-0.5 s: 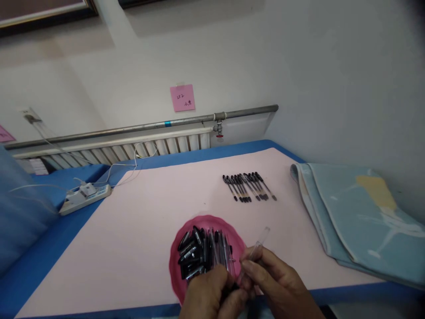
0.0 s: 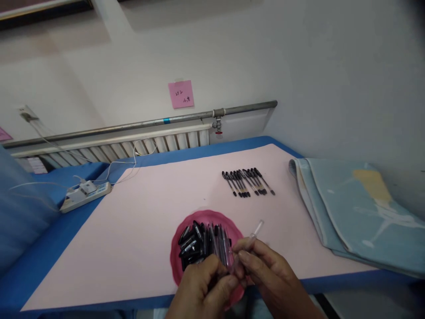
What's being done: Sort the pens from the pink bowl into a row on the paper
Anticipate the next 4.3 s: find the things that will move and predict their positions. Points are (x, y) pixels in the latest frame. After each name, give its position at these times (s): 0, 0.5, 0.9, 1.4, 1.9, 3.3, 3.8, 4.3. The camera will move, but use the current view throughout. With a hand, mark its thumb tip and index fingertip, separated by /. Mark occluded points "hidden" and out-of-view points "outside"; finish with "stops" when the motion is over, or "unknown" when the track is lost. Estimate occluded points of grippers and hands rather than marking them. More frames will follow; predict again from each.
pink bowl: (209, 256) (209, 256) (209, 256) (209, 256) (210, 259) hidden (196, 213) (197, 203)
clear gel pen: (244, 247) (249, 256) (250, 251) (222, 251) (224, 251) hidden hidden hidden
left hand: (239, 272)/(237, 286) (239, 282)/(244, 302) (219, 257)/(232, 291) (196, 251)/(198, 261) (213, 258)/(214, 259) unknown
right hand: (239, 249)/(234, 252) (241, 259)/(234, 259) (241, 250)/(236, 254) (220, 257)/(216, 224) (257, 253)/(250, 242) unknown

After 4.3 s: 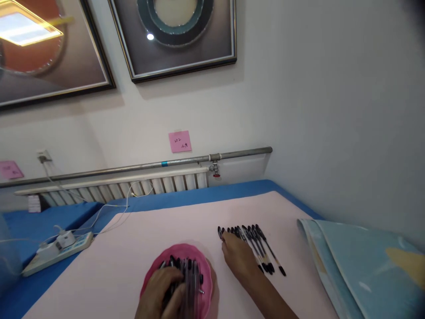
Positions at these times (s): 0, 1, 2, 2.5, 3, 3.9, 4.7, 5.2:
clear gel pen: (224, 241) (192, 271) (195, 273) (193, 272) (192, 273) (191, 275) (202, 270) (194, 277)
left hand: (182, 275)/(185, 272) (173, 238)/(182, 241) (173, 246)/(182, 246) (174, 243)/(181, 245) (171, 243)/(178, 243) (172, 245)/(179, 245) (168, 249)/(168, 255) (176, 248)/(175, 258)

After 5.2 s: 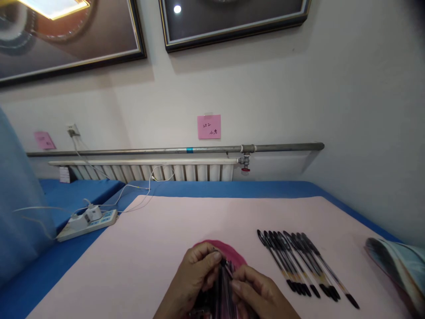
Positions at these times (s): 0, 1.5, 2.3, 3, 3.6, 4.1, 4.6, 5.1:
clear gel pen: (236, 285) (247, 293) (249, 270) (249, 269) (252, 269) (252, 269) (254, 269) (254, 273)
black ink refill: hidden (214, 257) (217, 290) hidden hidden hidden hidden hidden
left hand: (221, 250)/(218, 262) (200, 233)/(204, 241) (220, 253)/(214, 265) (237, 286)/(233, 302) (238, 281)/(238, 305) (242, 285)/(239, 297) (243, 287)/(235, 294) (245, 295)/(238, 300)
right hand: (230, 279)/(236, 295) (234, 280)/(244, 293) (244, 260)/(251, 276) (246, 261)/(246, 272) (252, 259)/(253, 268) (250, 257)/(252, 267) (250, 257)/(252, 267) (250, 264)/(250, 270)

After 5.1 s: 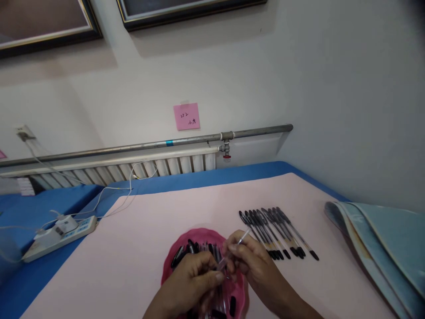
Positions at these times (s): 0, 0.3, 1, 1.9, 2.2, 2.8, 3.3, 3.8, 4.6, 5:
clear gel pen: (233, 251) (240, 243) (222, 277) hidden hidden hidden hidden hidden hidden hidden
clear gel pen: (254, 231) (254, 231) (254, 235) (215, 266) (221, 282) (224, 262) (213, 275) stops
black pen cap: (242, 215) (242, 215) (243, 217) (193, 236) (180, 231) hidden hidden hidden hidden hidden
left hand: (225, 272)/(221, 278) (217, 260)/(220, 296) (207, 259)/(200, 270) (200, 235)/(197, 249) (184, 224)/(181, 240) (187, 232)/(177, 251) (194, 236)/(201, 239) (191, 232)/(198, 233) stops
right hand: (229, 244)/(229, 249) (237, 239)/(237, 243) (250, 235)/(247, 244) (228, 279)/(219, 282) (233, 294)/(229, 290) (232, 274)/(232, 271) (220, 296)/(225, 287) (213, 277)/(215, 288) (213, 264)/(211, 281) (212, 273)/(217, 279)

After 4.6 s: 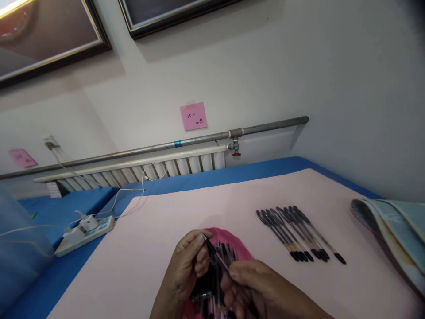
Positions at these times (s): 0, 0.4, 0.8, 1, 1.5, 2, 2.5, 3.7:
clear gel pen: (230, 273) (230, 273) (239, 281) (254, 278) (246, 267) (240, 286) (242, 269) (244, 270)
black ink refill: hidden hidden (211, 250) (205, 245) (219, 260) (221, 272) (216, 276) hidden
left hand: (205, 234)/(212, 235) (206, 234)/(211, 235) (193, 228)/(199, 228) (185, 223)/(188, 229) (201, 227)/(202, 241) (205, 232)/(205, 243) (211, 250)/(211, 257) (190, 225)/(190, 237)
right hand: (227, 264)/(226, 281) (227, 274)/(232, 280) (230, 276)/(237, 280) (244, 273)/(245, 280) (237, 258)/(239, 265) (231, 280)/(231, 286) (233, 256)/(237, 266) (240, 273)/(243, 281)

